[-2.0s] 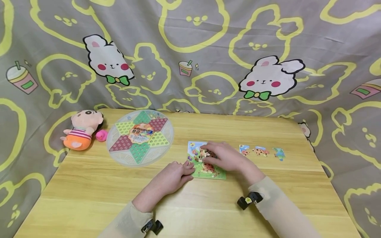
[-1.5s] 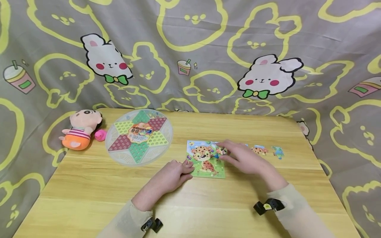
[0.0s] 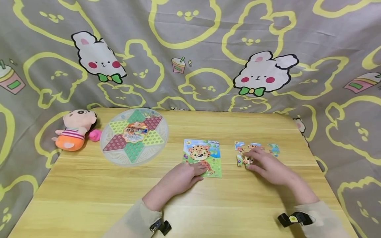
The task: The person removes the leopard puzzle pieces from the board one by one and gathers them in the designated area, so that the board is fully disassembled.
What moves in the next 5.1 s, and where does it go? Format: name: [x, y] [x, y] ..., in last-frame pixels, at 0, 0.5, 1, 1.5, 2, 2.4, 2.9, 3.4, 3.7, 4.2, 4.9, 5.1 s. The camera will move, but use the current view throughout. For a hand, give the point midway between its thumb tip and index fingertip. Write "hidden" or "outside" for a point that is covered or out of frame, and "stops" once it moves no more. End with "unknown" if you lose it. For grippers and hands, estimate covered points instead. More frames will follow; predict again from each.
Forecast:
right hand: [246, 161] [244, 163] [244, 164] [233, 159] [212, 156] [203, 155] stops

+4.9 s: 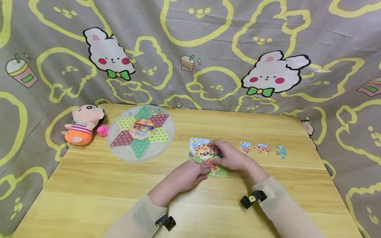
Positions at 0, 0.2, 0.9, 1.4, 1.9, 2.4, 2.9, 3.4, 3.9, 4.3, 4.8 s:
puzzle piece with leopard face: [207, 154] [208, 154] [208, 154] [217, 152] [232, 157] [250, 160] [265, 164] [271, 166] [267, 164] [267, 161] [267, 161]
right hand: [209, 155] [209, 154] [210, 154] [219, 154] [234, 157] [252, 163] [269, 168] [274, 169] [269, 166] [267, 163] [253, 161]

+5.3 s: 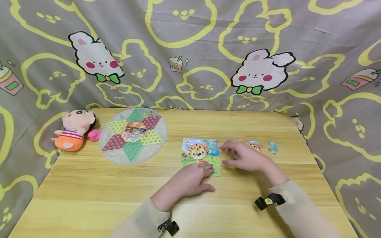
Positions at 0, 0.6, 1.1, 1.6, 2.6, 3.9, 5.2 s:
blue and green puzzle piece: [214, 155] [214, 155] [214, 154] [214, 154] [213, 152] [262, 154] [277, 163]
right hand: [222, 156] [209, 155] [210, 156] [211, 157] [213, 153] [263, 154] [280, 165]

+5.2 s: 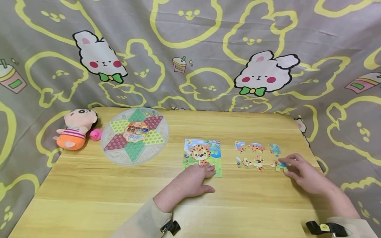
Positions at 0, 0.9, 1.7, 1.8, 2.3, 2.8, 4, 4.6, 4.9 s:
right hand: [283, 167] [250, 162] [217, 164] [215, 164] [206, 165] [199, 164] [191, 162] stops

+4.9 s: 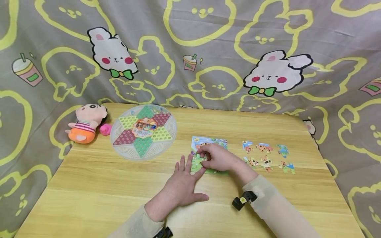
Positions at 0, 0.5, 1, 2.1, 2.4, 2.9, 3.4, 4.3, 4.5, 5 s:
green grass corner puzzle piece: [198, 163] [199, 158] [204, 156] [243, 170] [249, 175] [252, 178] stops
right hand: [200, 160] [201, 155] [207, 156] [246, 168] [251, 174] [254, 176] [253, 174] [232, 166] [225, 162] [210, 161]

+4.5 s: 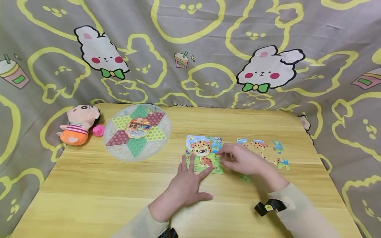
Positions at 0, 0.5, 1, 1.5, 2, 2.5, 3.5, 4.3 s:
puzzle piece with leopard body: [205, 164] [205, 164] [205, 164] [204, 163] [204, 163] [203, 162] [215, 159] [255, 162]
right hand: [219, 160] [204, 159] [204, 162] [202, 161] [202, 164] [202, 163] [217, 155] [259, 161]

